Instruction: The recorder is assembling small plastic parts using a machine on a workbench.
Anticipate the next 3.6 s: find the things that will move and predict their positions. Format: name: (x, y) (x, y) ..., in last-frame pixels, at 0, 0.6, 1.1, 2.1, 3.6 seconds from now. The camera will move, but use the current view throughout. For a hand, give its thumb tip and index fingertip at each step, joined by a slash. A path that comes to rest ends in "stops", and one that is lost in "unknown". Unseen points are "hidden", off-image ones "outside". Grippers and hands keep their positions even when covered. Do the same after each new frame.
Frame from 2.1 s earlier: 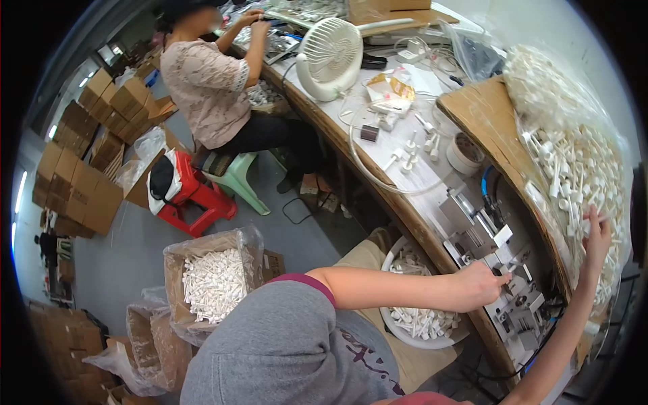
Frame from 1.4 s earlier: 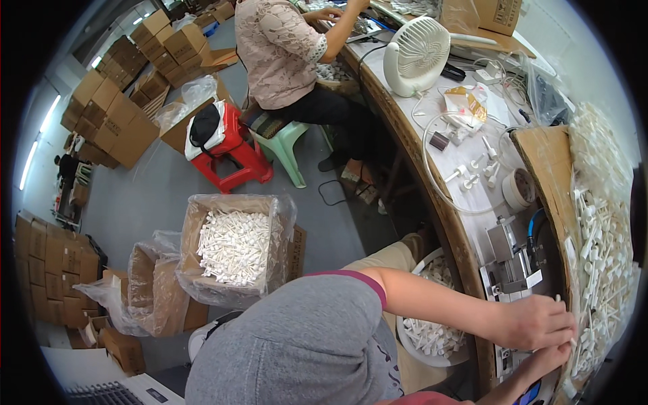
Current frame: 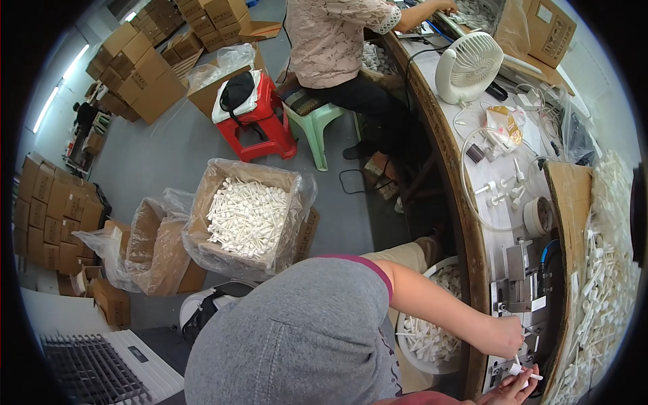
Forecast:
white plastic stem part: (517, 357) (527, 331) (526, 331) hidden hidden
white plastic stem part: (522, 373) (502, 381) (498, 376) (523, 332) hidden
white plastic stem part: hidden hidden (507, 384) (523, 387) (526, 335)
right hand: (528, 375)/(529, 370) (519, 376)/(513, 378) (514, 370)/(506, 375) (516, 387)/(529, 384) (582, 332)/(596, 324)

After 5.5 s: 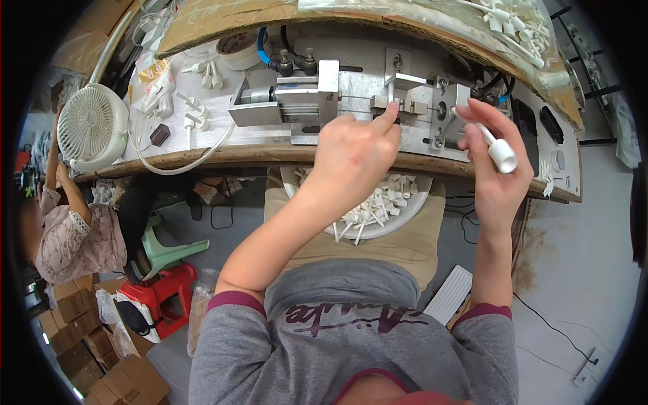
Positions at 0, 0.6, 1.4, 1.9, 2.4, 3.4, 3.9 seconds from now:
white plastic stem part: (494, 147) (396, 117) (391, 118) hidden hidden hidden hidden
white plastic stem part: hidden (462, 136) (424, 128) (393, 96) (389, 141) hidden hidden
white plastic stem part: hidden hidden hidden hidden hidden (391, 108) (390, 91)
left hand: (383, 151)/(391, 133) (395, 161)/(397, 137) (403, 21)/outside outside outside (390, 161)/(393, 141) (388, 154)/(387, 133)
right hand: (468, 129)/(467, 105) (453, 118)/(445, 91) (413, 162)/(422, 142) (389, 153)/(393, 132) outside outside outside

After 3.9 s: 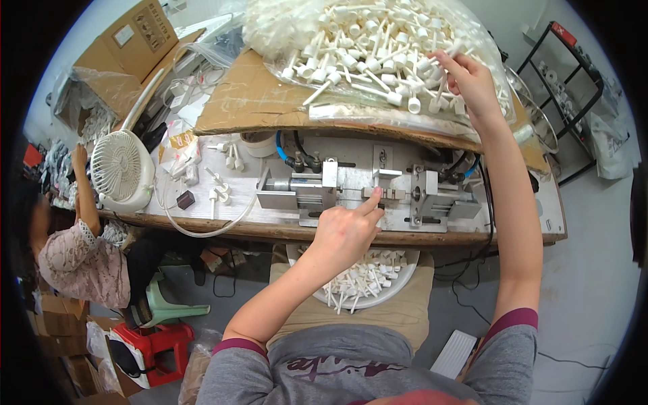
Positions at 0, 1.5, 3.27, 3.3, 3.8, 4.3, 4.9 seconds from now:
white plastic stem part: hidden (425, 188) (376, 184) (376, 184) hidden hidden hidden
bunch of white plastic stem parts: hidden hidden (417, 74) (426, 70) (436, 137) (453, 187) (413, 226)
left hand: (376, 233)/(375, 216) (376, 233)/(379, 213) (373, 231)/(374, 216) (373, 232)/(374, 216) (404, 189)/(409, 149) (373, 236)/(376, 221) (402, 248)/(399, 214)
right hand: (435, 55)/(431, 65) (441, 192)/(433, 190) (412, 78)/(417, 73) (414, 72)/(422, 69) (414, 144)/(408, 132) (423, 176)/(433, 168) (402, 228)/(405, 204)

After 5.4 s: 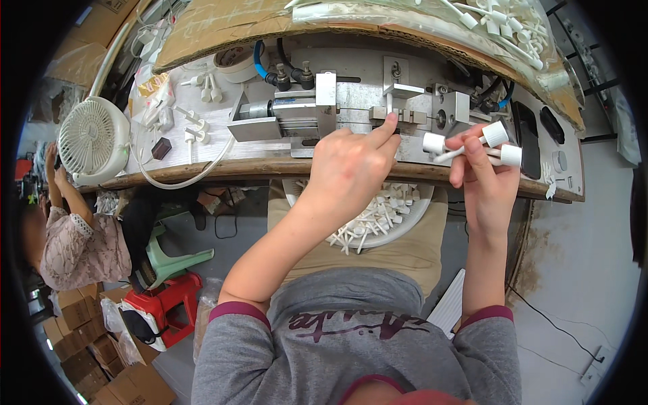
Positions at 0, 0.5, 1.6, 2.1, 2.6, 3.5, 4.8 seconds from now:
bunch of white plastic stem parts: (476, 148) (461, 142) (478, 170) hidden hidden hidden hidden
white plastic stem part: (390, 105) (390, 119) hidden hidden hidden hidden hidden
white plastic stem part: hidden (420, 178) (390, 105) (389, 122) hidden hidden hidden
white plastic stem part: hidden hidden hidden (423, 152) (390, 106) hidden hidden
white plastic stem part: hidden hidden hidden (451, 171) (464, 147) (387, 137) hidden
left hand: (386, 160)/(391, 139) (418, 206)/(426, 164) (387, 163)/(392, 144) (408, 192)/(418, 155) (384, 160)/(390, 142) (473, 32)/(463, 20) (382, 116)/(400, 80)
right hand: (470, 138)/(460, 131) (465, 128)/(441, 144) (457, 154)/(466, 139) (428, 161)/(435, 144) (434, 175)/(460, 133) (398, 175)/(392, 154) (391, 152)/(397, 132)

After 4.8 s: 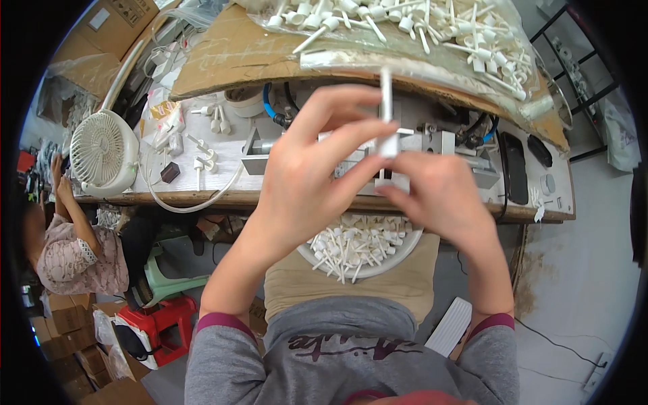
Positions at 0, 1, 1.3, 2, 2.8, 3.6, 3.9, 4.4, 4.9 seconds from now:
white plastic stem part: (387, 116) (393, 186) (389, 158) (384, 144) hidden hidden hidden hidden hidden
white plastic stem part: hidden hidden hidden hidden (422, 148) (449, 197) (450, 203) (415, 185) (384, 147)
white plastic stem part: hidden hidden hidden hidden hidden (439, 238) (439, 241) (407, 253) (436, 239)
left hand: (377, 159)/(393, 128) (384, 218)/(393, 200) (375, 205)/(383, 190) (373, 196)/(379, 178) (407, 190)/(405, 161) (374, 200)/(382, 183) (377, 199)/(382, 177) (408, 239)/(423, 213) (383, 196)/(383, 179)
right hand: (384, 189)/(391, 170) (414, 33)/(397, 9) (416, 36)/(389, 18) (418, 56)/(432, 47) (411, 152)/(409, 166) (454, 179)/(441, 200) (465, 188)/(439, 204) (425, 191)/(393, 186) (466, 192)/(436, 214)

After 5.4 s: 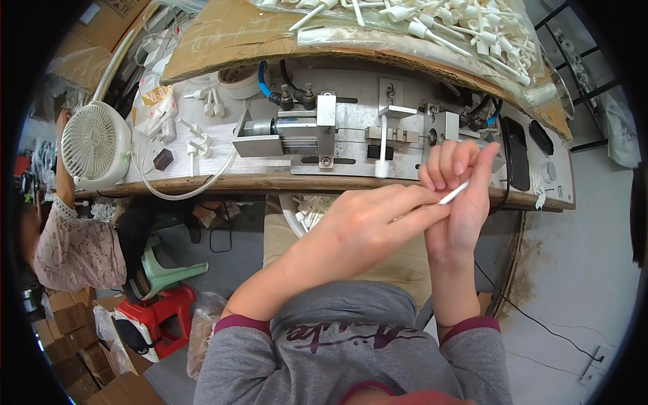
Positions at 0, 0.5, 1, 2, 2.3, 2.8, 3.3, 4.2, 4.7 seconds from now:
white plastic stem part: (452, 195) (383, 131) (384, 123) hidden hidden hidden hidden hidden hidden
white plastic stem part: hidden hidden hidden (459, 164) (439, 174) (377, 139) (385, 124) hidden hidden
white plastic stem part: hidden hidden hidden (477, 190) (459, 196) (457, 189) (455, 170) (384, 126) hidden
left hand: (421, 231)/(442, 204) (379, 184)/(382, 168) (380, 180)/(383, 160) (379, 178)/(382, 160) (400, 194)/(404, 162) (379, 190)/(382, 170) (387, 179)/(387, 157) (390, 21)/(391, 14) (377, 179)/(387, 149)
right hand: (496, 144)/(460, 170) (433, 32)/(440, 15) (445, 24)/(441, 8) (451, 165)/(471, 153) (441, 180)/(448, 166) (438, 180)/(438, 168) (427, 195)/(449, 171) (385, 179)/(386, 160) outside

